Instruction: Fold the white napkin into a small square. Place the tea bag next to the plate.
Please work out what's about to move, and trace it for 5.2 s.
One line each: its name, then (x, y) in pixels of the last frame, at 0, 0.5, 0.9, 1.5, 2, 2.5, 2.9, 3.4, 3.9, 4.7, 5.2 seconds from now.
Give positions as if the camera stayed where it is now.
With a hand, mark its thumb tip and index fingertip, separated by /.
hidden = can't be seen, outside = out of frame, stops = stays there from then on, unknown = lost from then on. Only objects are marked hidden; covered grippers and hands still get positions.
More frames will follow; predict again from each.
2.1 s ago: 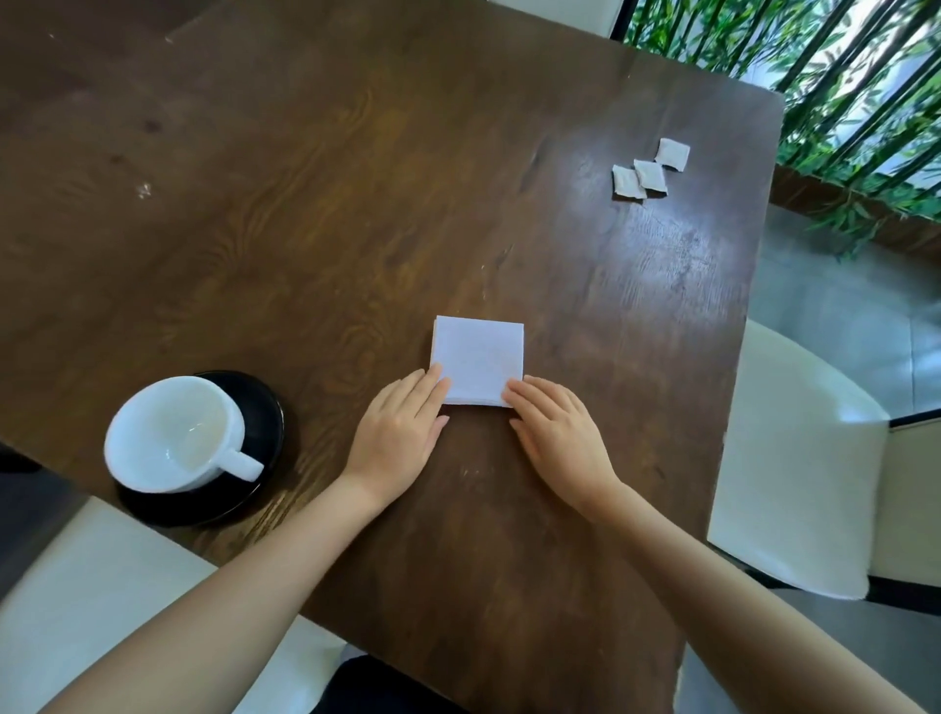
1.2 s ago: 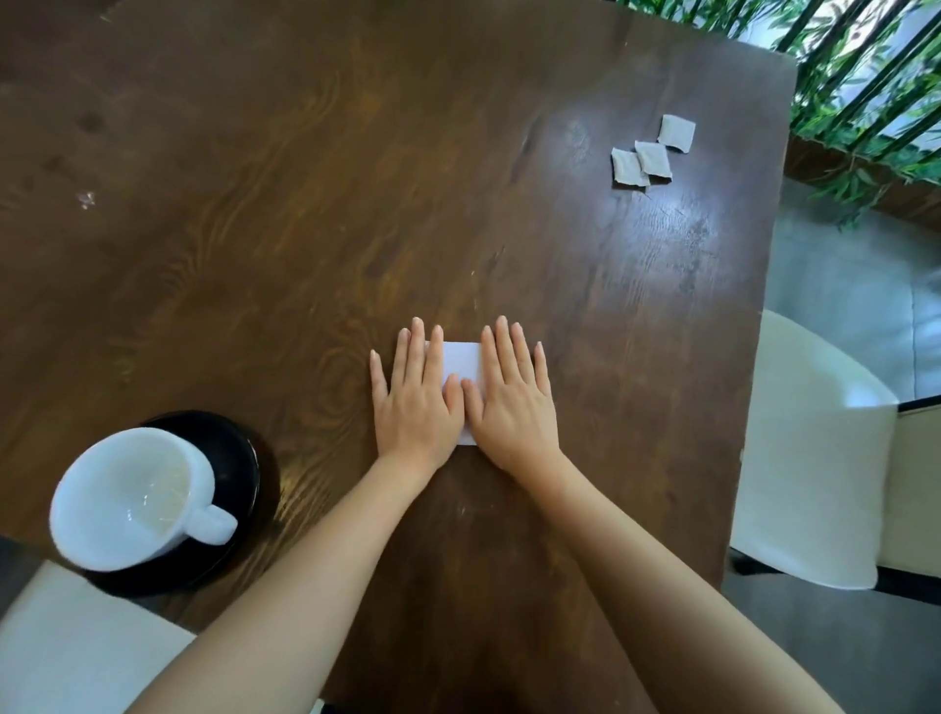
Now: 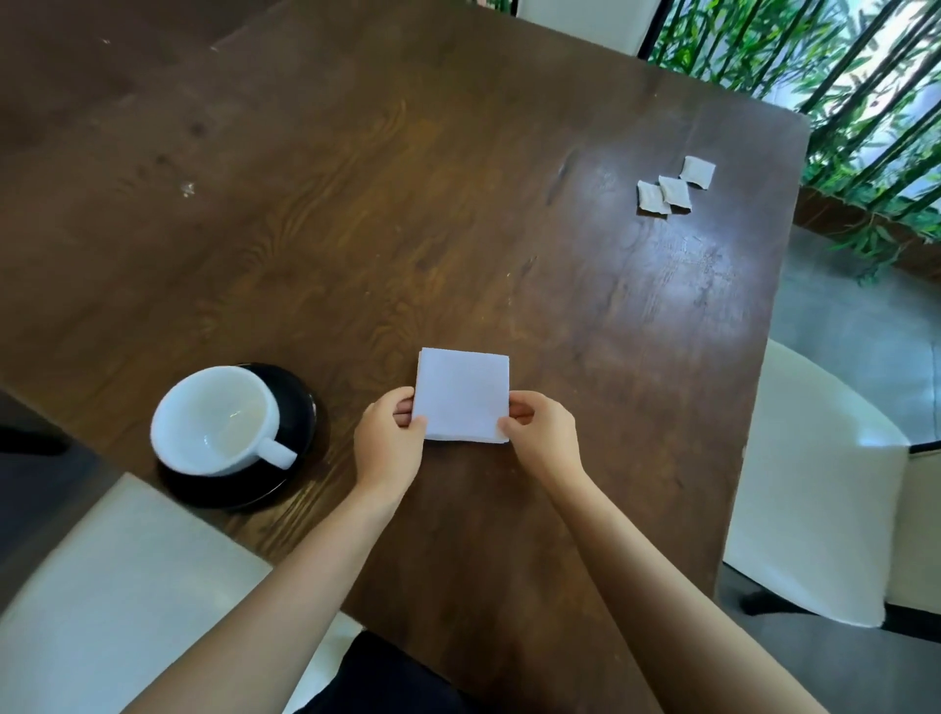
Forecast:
white folded napkin: (462, 395) (388, 488) (392, 525) (401, 538) (427, 542) stops
white and orange tea bag: (698, 172) (698, 172) (698, 172) (698, 172) (698, 172) (698, 172) (698, 172) (698, 172) (698, 172) (693, 175) (710, 157)
white and orange tea bag: (675, 193) (675, 193) (675, 193) (675, 193) (675, 193) (675, 193) (675, 193) (675, 193) (675, 193) (682, 191) (684, 156)
left hand: (420, 408)/(410, 386) (384, 531)/(346, 513) (401, 575)/(357, 561) (420, 584)/(376, 573) (402, 506)/(395, 479) (646, 364)/(629, 341) (735, 265)/(700, 242) (732, 197)/(698, 171) (670, 183)/(659, 162) (664, 170)/(669, 171) (679, 142)/(683, 139)
right hand: (513, 424)/(497, 402) (458, 469)/(435, 453) (468, 484)/(439, 472) (473, 487)/(446, 477) (512, 474)/(508, 442) (704, 352)/(684, 323) (842, 272)/(815, 239) (831, 211)/(811, 191) (735, 163)/(726, 173) (701, 169)/(707, 172) (707, 151)/(701, 140)

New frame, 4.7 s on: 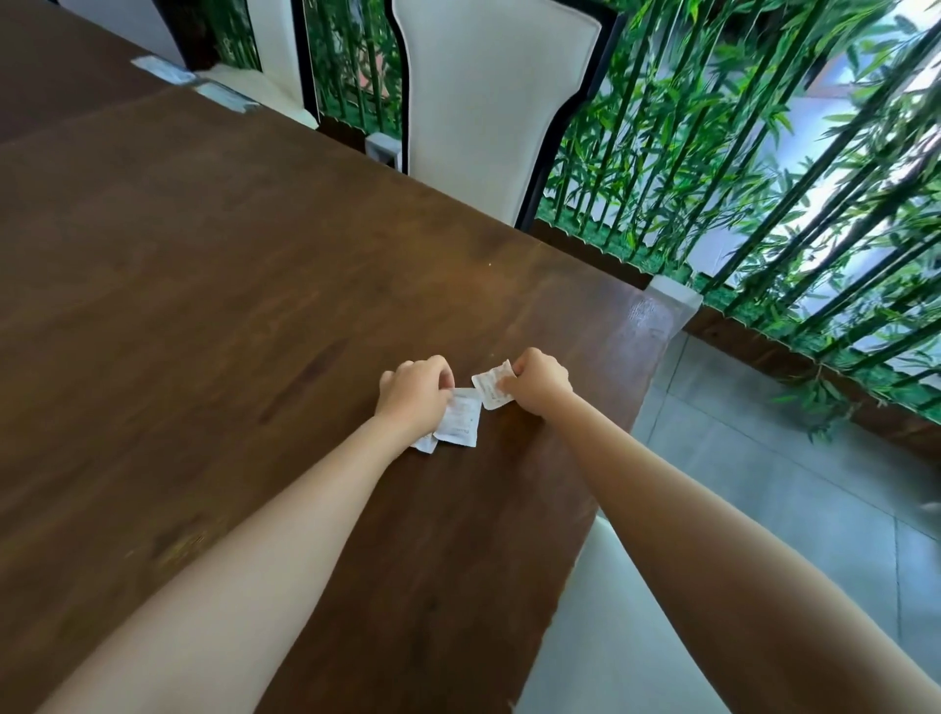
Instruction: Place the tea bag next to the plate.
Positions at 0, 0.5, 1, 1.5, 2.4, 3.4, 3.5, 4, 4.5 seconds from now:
white and orange tea bag: (494, 384) (468, 392) (431, 384) (432, 412) (416, 412) hidden hidden hidden hidden
white and orange tea bag: (459, 417) (438, 384) (423, 407) hidden hidden hidden hidden hidden hidden
left hand: (444, 380)/(448, 384) (442, 358)/(446, 357) (433, 385)/(435, 366) (442, 436)/(415, 392) (439, 438)/(406, 385) unknown
right hand: (507, 377)/(515, 380) (467, 382)/(463, 365) (436, 377)/(449, 367) (452, 398)/(443, 400) (430, 405)/(429, 406) unknown

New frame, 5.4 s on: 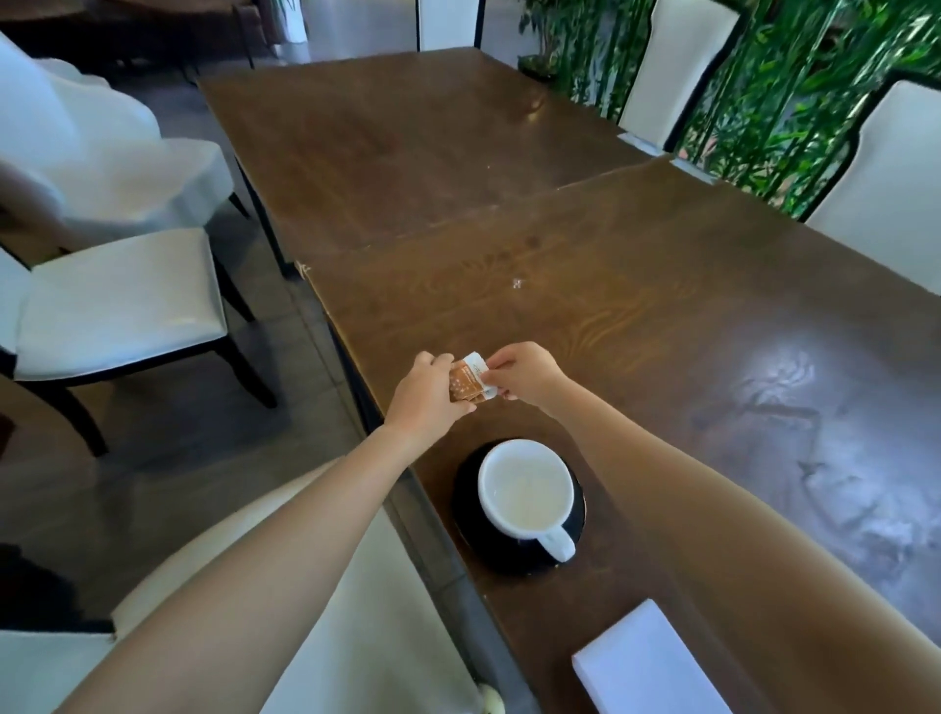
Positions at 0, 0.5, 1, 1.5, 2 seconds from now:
white and orange tea bag: (470, 378) (470, 394) stops
left hand: (475, 400)/(452, 354) (472, 417)/(448, 367) (467, 416)/(455, 370) (465, 416)/(460, 371) (476, 417)/(460, 370)
right hand: (488, 376)/(485, 374) (498, 381)/(488, 376) (492, 401)/(486, 385) (489, 412)/(482, 368) (483, 414)/(467, 375)

